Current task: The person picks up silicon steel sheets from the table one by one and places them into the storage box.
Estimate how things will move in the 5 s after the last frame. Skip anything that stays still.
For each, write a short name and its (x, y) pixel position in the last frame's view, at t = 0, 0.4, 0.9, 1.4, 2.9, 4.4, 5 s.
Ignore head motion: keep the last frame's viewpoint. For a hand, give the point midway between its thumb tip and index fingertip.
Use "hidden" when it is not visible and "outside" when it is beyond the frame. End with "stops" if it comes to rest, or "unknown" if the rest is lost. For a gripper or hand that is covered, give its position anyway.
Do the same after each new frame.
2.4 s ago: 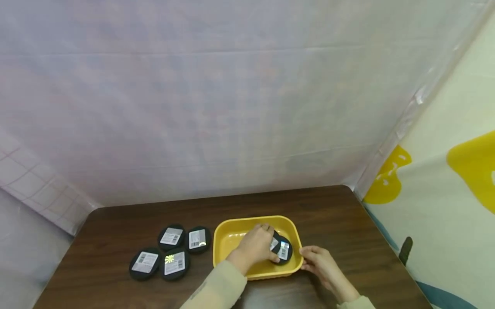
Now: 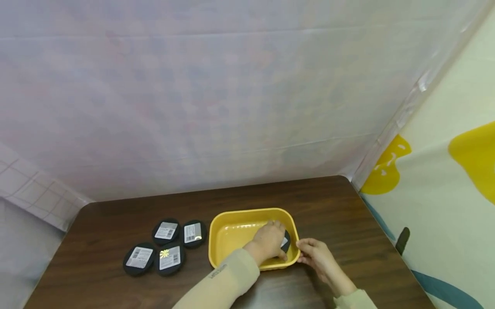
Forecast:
left hand: (283, 243) (283, 242) (283, 243) (285, 243) (284, 233) unknown

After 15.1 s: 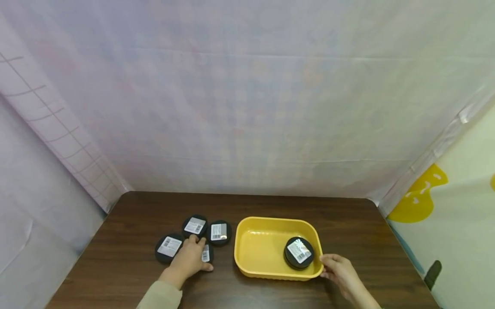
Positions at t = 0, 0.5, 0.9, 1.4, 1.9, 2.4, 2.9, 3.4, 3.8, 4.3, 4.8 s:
black round silicon steel sheet with white label: (203, 253) (204, 253) (203, 251) (204, 251) (206, 248) (212, 243) (220, 240) (230, 241) (239, 240) (247, 243) (255, 244)
left hand: (207, 252) (208, 251) (208, 248) (209, 248) (211, 245) (215, 241) (224, 237) (235, 239) (242, 237) (251, 240) (259, 242)

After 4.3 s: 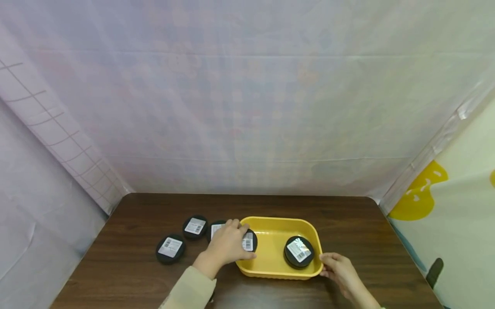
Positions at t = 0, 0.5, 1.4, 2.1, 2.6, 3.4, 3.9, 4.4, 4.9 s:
black round silicon steel sheet with white label: (247, 242) (254, 244) (268, 246) (281, 248) (293, 248) (303, 246) stops
left hand: (251, 239) (258, 242) (271, 245) (284, 247) (296, 248) (305, 246) stops

